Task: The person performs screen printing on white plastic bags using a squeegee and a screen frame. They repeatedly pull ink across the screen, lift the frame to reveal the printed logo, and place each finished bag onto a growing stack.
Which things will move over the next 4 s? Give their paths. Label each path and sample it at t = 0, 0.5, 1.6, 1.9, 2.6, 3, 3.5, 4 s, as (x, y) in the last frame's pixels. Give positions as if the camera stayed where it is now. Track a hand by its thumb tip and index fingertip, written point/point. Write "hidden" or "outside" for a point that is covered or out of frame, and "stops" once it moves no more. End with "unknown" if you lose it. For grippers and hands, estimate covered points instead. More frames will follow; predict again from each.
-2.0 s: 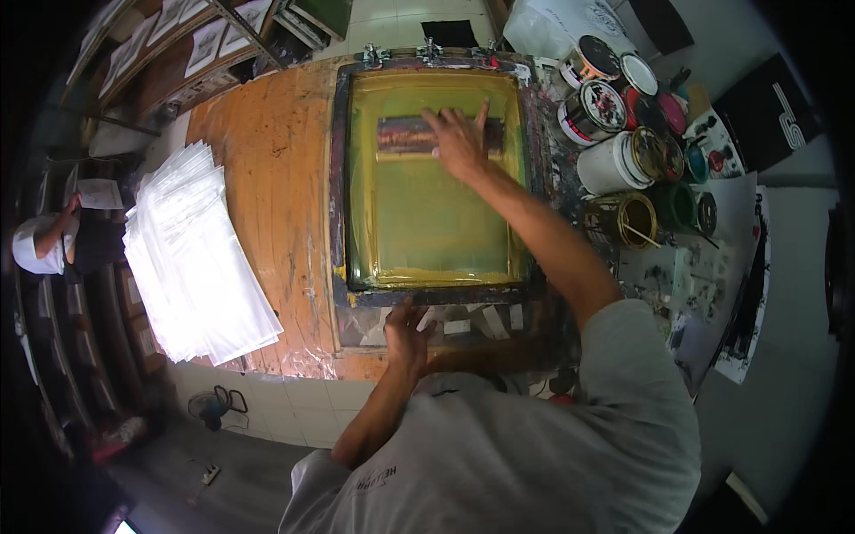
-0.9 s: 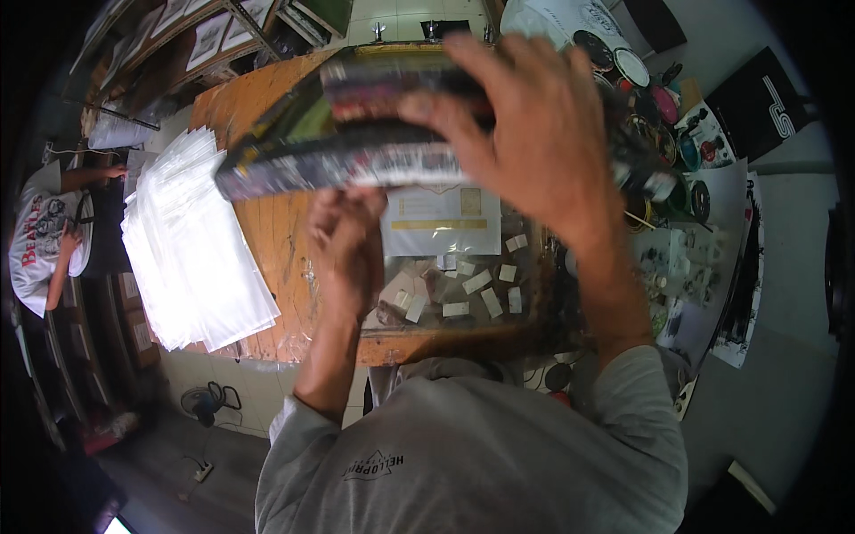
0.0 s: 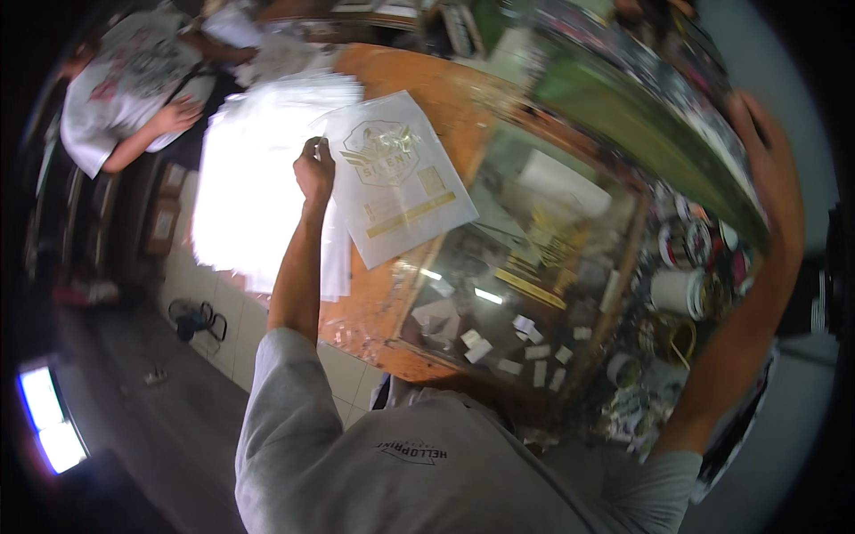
wooden squeegee: hidden hidden hidden hidden (560, 308) (530, 308) (562, 205) (559, 226)
screen printing frame: (648, 113) (652, 129) (569, 84) (531, 70) (566, 239) (549, 231) stops
white plastic bag: (397, 178) (285, 26) stops
white plastic bag: hidden (342, 253) (569, 246) (567, 253) hidden hidden hidden hidden
left hand: (325, 141)/(322, 140) (302, 237)/(272, 232) (536, 306)/(542, 276) (530, 316)/(538, 287) (485, 330)/(491, 314) (479, 312)/(473, 309) (473, 319)/(473, 322) (471, 322)/(473, 327)

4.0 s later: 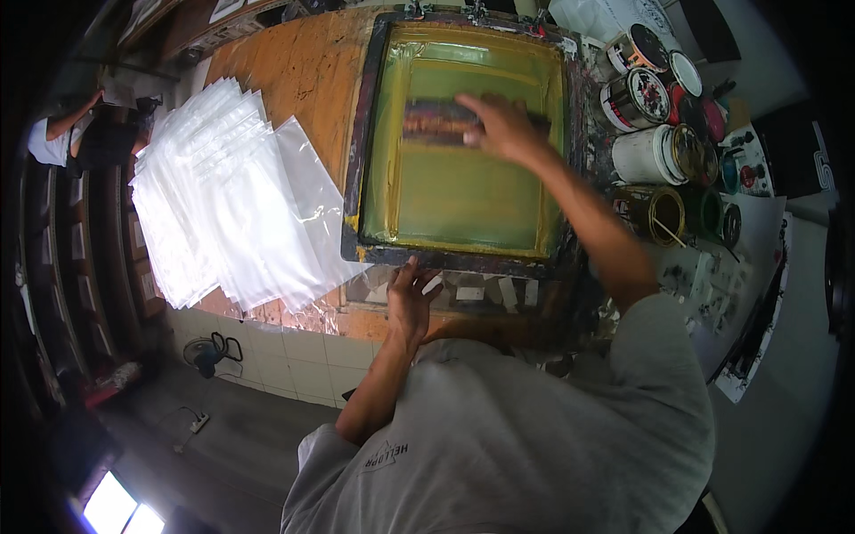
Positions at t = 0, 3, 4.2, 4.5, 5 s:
wooden squeegee: (473, 124) hidden (467, 54) (466, 198) (467, 220)
screen printing frame: (464, 140) outside (469, 138) stops
white plastic bag: (310, 214) (468, 147) hidden hidden hidden
left hand: (407, 260)/(415, 263) (482, 231)/(478, 198) (423, 269)/(424, 268) (426, 266)/(426, 261) (418, 253)/(427, 244)
right hand: (468, 138)/(457, 98) outside (468, 62)/(457, 45) (469, 213)/(452, 187) (463, 229)/(453, 193)

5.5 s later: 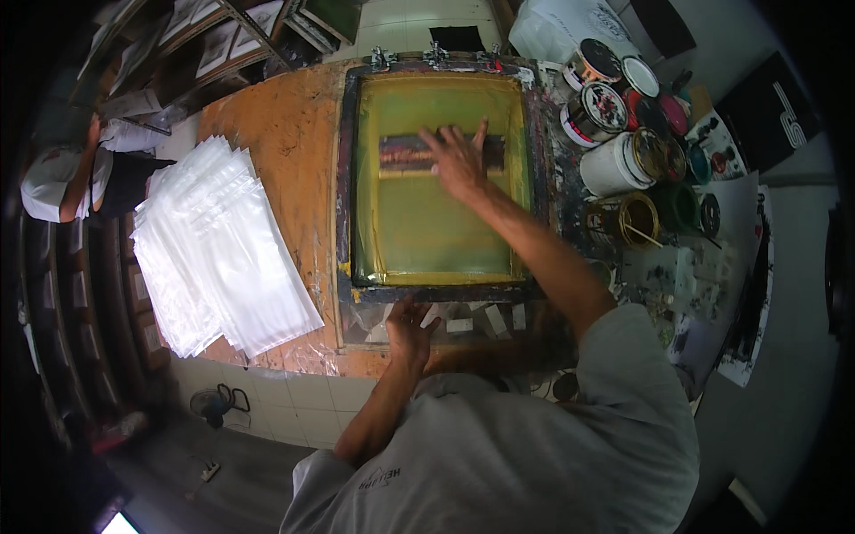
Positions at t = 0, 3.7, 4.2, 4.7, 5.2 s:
wooden squeegee: (441, 154) hidden (454, 249) (449, 254) (446, 106)
screen printing frame: (442, 178) (321, 44) (447, 175) (448, 172) (444, 178)
left hand: (404, 299)/(412, 295) (467, 265)/(463, 235) (393, 302)/(405, 279) (405, 288)/(409, 282) (402, 297)/(408, 297)
right hand: (440, 163)/(424, 130) outside (439, 249)/(434, 214) (450, 259)/(434, 229) (442, 116)/(428, 82)

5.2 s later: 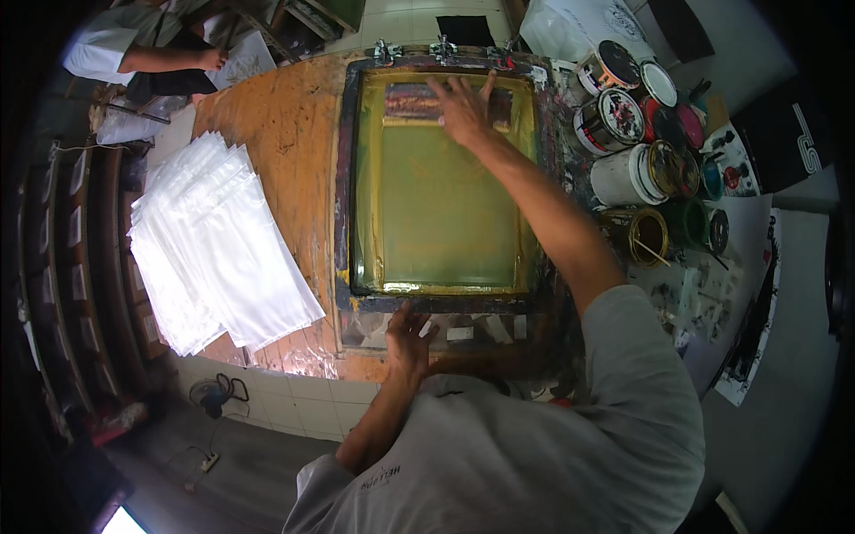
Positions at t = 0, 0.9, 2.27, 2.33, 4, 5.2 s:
wooden squeegee: (446, 105) (445, 169) hidden hidden hidden (449, 252)
screen printing frame: (444, 180) (438, 181) (523, 17) (500, 9) (294, 45) (445, 173)
white plastic bag: hidden hidden (350, 194) (281, 223) (164, 140) (164, 140)
left hand: (401, 305)/(407, 305) (402, 308)/(402, 317) (299, 170)/(301, 164) (237, 198)/(237, 191) (465, 271)/(461, 241) (403, 298)/(409, 288)
right hand: (443, 115)/(427, 80) (451, 180)/(429, 158) outside outside outside (450, 252)/(430, 229)

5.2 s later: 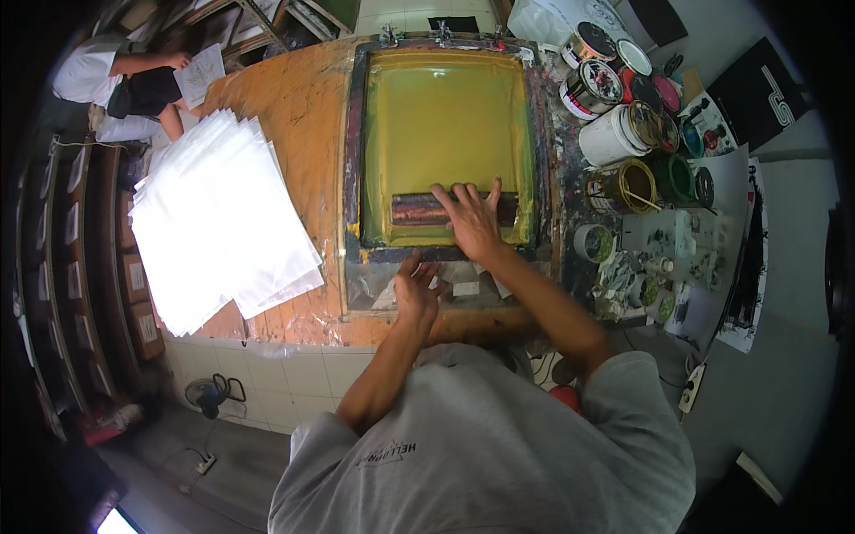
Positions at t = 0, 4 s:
left hand: (410, 254)/(413, 252) (465, 232)/(464, 205)

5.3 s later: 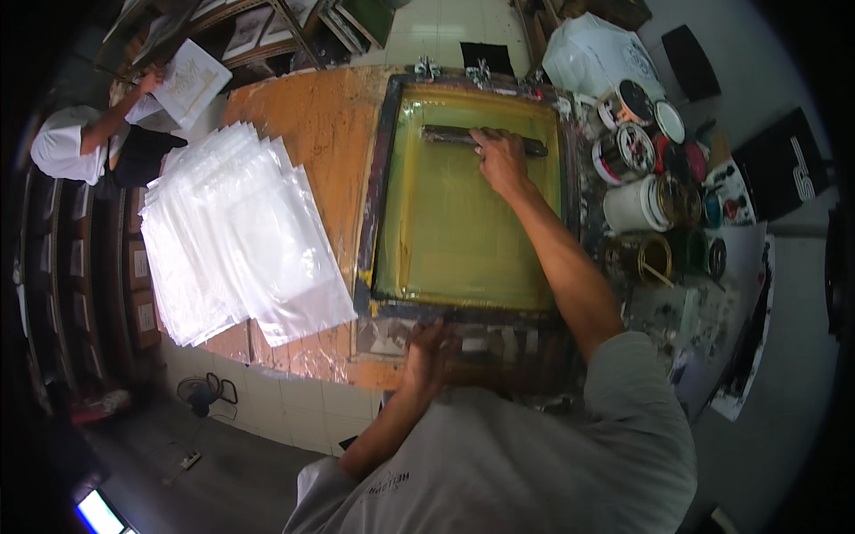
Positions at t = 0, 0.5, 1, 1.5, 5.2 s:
wooden squeegee: (484, 140) (477, 292) (473, 268) (480, 125) hidden
screen printing frame: (472, 200) (475, 197) (474, 192) (467, 200) (428, 80)
white plastic bag: (294, 260) (294, 260) (294, 260) (294, 260) (469, 205)
left hand: (435, 322)/(437, 323) (434, 314)/(440, 306) (428, 308)/(435, 300) (426, 316)/(430, 314) (486, 283)/(484, 254)
right hand: (481, 152)/(471, 134) (475, 300)/(464, 275) (469, 276)/(462, 242) (473, 135)/(466, 101) outside

